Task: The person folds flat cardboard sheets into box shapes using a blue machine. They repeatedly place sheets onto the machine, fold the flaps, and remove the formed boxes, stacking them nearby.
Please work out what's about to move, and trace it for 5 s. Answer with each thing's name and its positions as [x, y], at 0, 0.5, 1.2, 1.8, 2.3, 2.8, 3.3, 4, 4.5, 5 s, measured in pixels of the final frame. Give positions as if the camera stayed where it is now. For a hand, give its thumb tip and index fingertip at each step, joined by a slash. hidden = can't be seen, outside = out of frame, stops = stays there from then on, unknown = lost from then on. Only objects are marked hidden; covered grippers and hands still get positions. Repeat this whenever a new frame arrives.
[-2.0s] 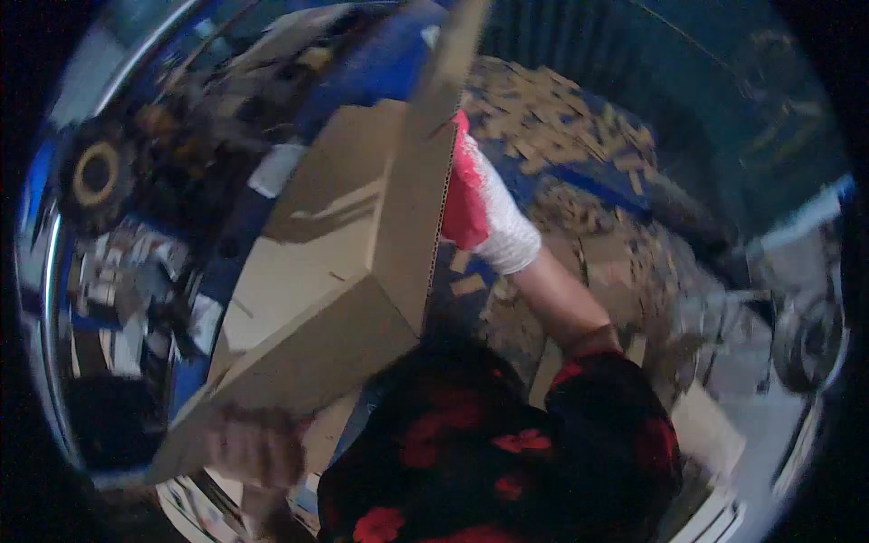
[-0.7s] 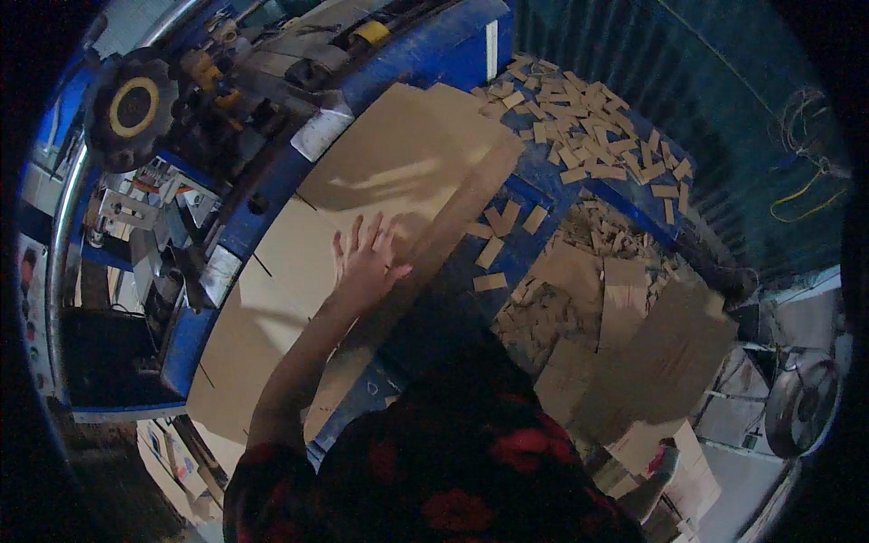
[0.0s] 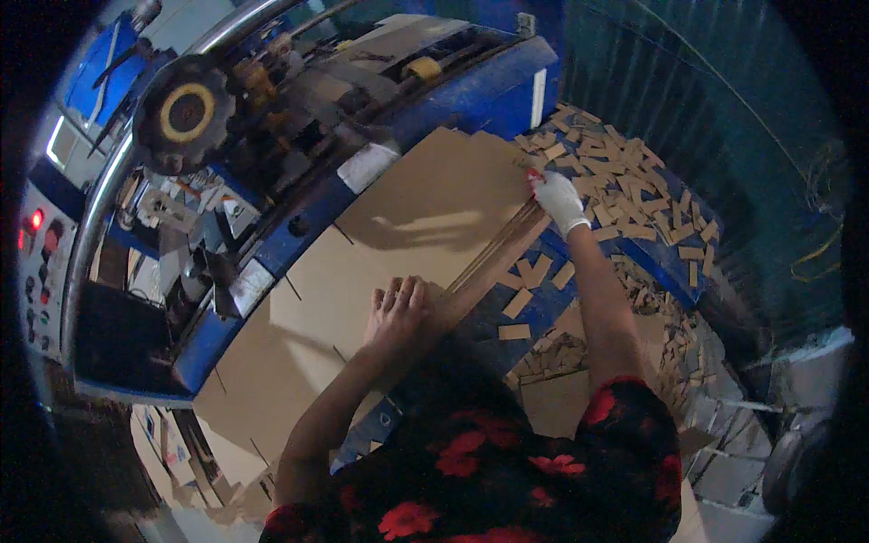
printed cardboard box blank: [346, 288] [350, 271] [296, 180] [410, 184] [386, 234] [473, 312] [300, 310] [375, 334] [671, 365] [617, 437]
left hand: [424, 315]/[419, 282] [417, 317]/[406, 277] [233, 177]/[233, 173] [408, 170]/[403, 123] [499, 307]/[503, 254] [532, 389]/[521, 333] [419, 435]/[434, 404] [387, 428]/[382, 405] [390, 367]/[385, 336] [365, 350]/[364, 322]
right hand: [530, 179]/[539, 180] [524, 135]/[524, 143] [517, 115]/[505, 123] [354, 279]/[426, 165] [478, 249]/[478, 222] [615, 315]/[610, 286] [442, 423]/[425, 380] [500, 347]/[498, 320] [651, 430]/[646, 426] [627, 345]/[633, 334]

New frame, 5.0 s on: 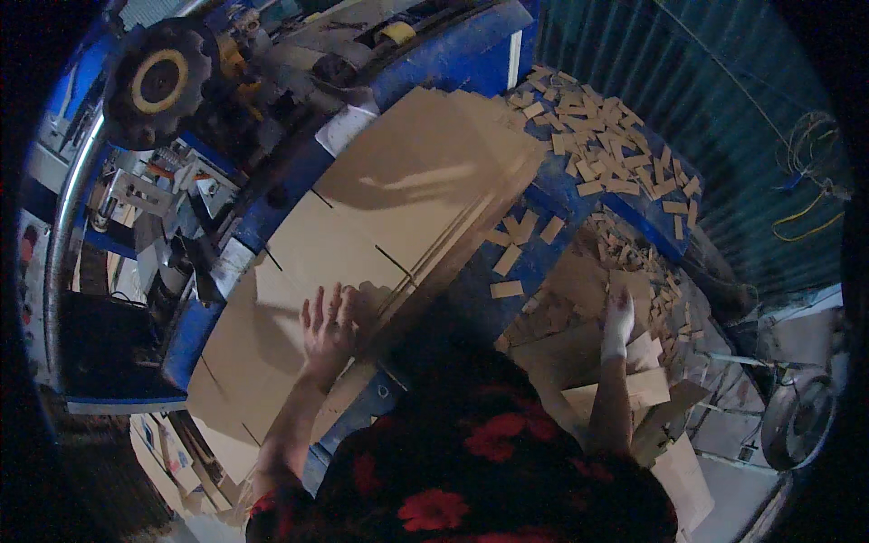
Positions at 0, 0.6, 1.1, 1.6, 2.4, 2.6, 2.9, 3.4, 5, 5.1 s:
bundle of flat cardboard sheets: [339, 251] [339, 251] [324, 243] [263, 182] [309, 207] [307, 213] [311, 215] [319, 212] [301, 174] [299, 173]
left hand: [355, 321]/[352, 290] [365, 334]/[348, 302] [275, 324]/[275, 292] [149, 249]/[156, 241] [196, 266]/[193, 247] [210, 264]/[205, 251] [232, 285]/[229, 260] [238, 323]/[258, 253] [219, 273]/[249, 225] [217, 271]/[247, 223]
right hand: [619, 299]/[624, 289] [512, 131]/[519, 130] [505, 49]/[501, 70] [491, 59]/[480, 66] [490, 157]/[521, 123] [501, 153]/[527, 134] [506, 155]/[529, 139] [514, 118]/[518, 119] [517, 114]/[517, 106] [517, 127]/[519, 118]

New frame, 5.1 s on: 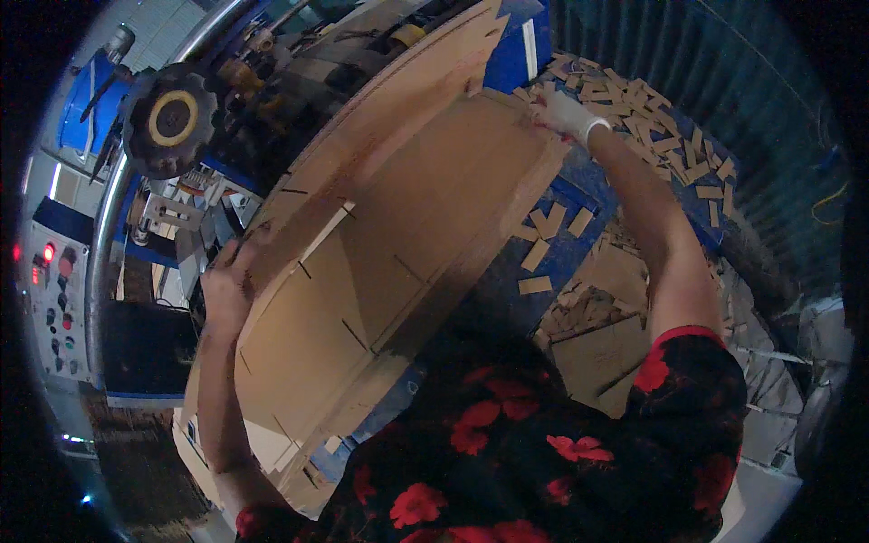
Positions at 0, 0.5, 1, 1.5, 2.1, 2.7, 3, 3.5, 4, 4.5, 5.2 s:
bundle of flat cardboard sheets: [323, 176] [305, 175] [282, 158] [304, 173] [302, 190] [300, 183] [299, 186] [304, 179] [299, 179] [308, 177] [298, 188]
left hand: [244, 273]/[265, 229] [239, 267]/[252, 229] [216, 239]/[229, 223] [264, 257]/[255, 222] [263, 249]/[259, 225] [241, 228]/[244, 216] [242, 229]/[243, 217] [243, 227]/[240, 223] [242, 230]/[243, 219] [248, 246]/[251, 232] [241, 247]/[243, 230]
right hand: [530, 115]/[533, 105] [518, 102]/[523, 106] [460, 8]/[452, 13] [476, 14]/[467, 18] [496, 38]/[487, 51] [530, 69]/[513, 75] [532, 78]/[518, 80] [530, 97]/[518, 88] [517, 104]/[507, 93] [508, 91]/[509, 85] [502, 211]/[475, 180]

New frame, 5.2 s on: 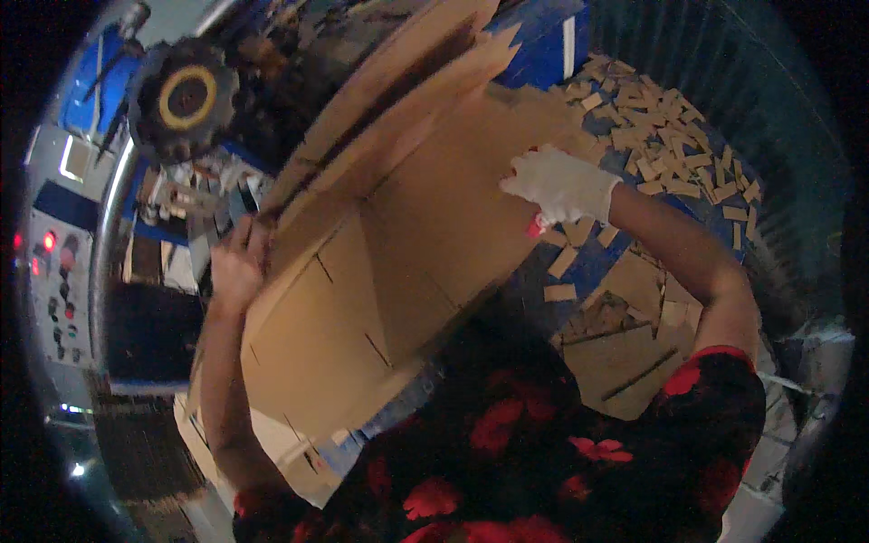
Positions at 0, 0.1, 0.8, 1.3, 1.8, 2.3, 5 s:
bundle of flat cardboard sheets: [326, 183] [327, 184] [327, 189] [343, 161] [328, 178] [338, 175] outside
left hand: [260, 243]/[263, 226] [258, 241]/[263, 222] [288, 244]/[280, 226] [279, 237]/[276, 226] [275, 233]/[272, 220] [286, 243]/[287, 230] outside
right hand: [540, 222]/[514, 187] [537, 238]/[518, 213] [502, 207]/[486, 203] [388, 125]/[391, 123] [394, 121]/[392, 117] [418, 135]/[410, 131] [238, 521]/[207, 536]

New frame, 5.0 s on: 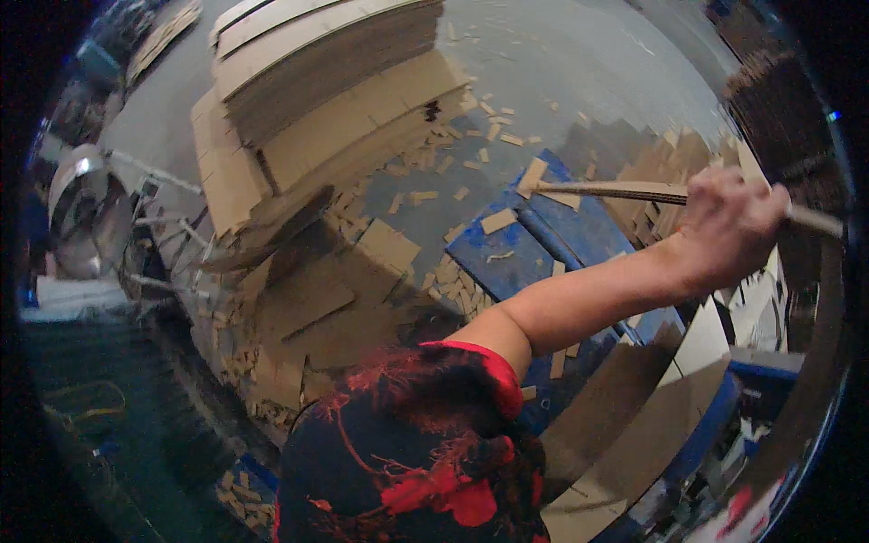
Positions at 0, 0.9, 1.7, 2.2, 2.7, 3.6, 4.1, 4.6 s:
bundle of flat cardboard sheets: [693, 197] [414, 110] hidden hidden hidden hidden hidden hidden
printed cardboard box blank: [652, 428] [652, 428] [652, 428] [652, 428] [652, 428] outside [547, 480] [561, 511]
left hand: [774, 230]/[766, 216] [300, 114]/[299, 103] [581, 224]/[587, 200] [735, 377]/[762, 361] unknown
right hand: [742, 473]/[783, 455] [529, 285]/[531, 229] [608, 461]/[633, 459] outside [442, 535]/outside [425, 542]/outside outside outside

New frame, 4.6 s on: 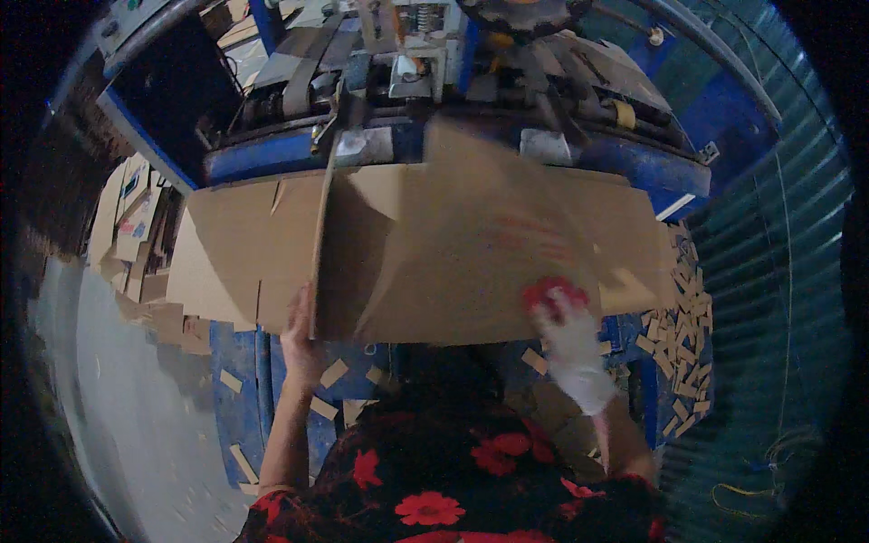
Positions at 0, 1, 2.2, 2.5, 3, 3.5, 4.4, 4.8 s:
printed cardboard box blank: [441, 251] [451, 97] hidden hidden hidden hidden hidden hidden
printed cardboard box blank: [278, 244] [278, 244] [418, 254] [432, 220] [448, 143] [368, 62] hidden hidden
printed cardboard box blank: hidden hidden [254, 234] [254, 234] [254, 234] [254, 234] [448, 242] [438, 248]
left hand: [315, 317]/[309, 286] [375, 131]/[379, 102] [304, 323]/[281, 276] [355, 281]/[368, 240] [381, 195]/[393, 166] [354, 166]/[352, 140] [185, 287]/[168, 283] [203, 297]/[211, 286]
right hand: [556, 331]/[545, 299] [515, 135]/[506, 112] [555, 335]/[541, 306] [536, 281]/[518, 257] [532, 202]/[512, 178] [543, 145]/[543, 115] [600, 287]/[616, 285] [614, 292]/[621, 287]

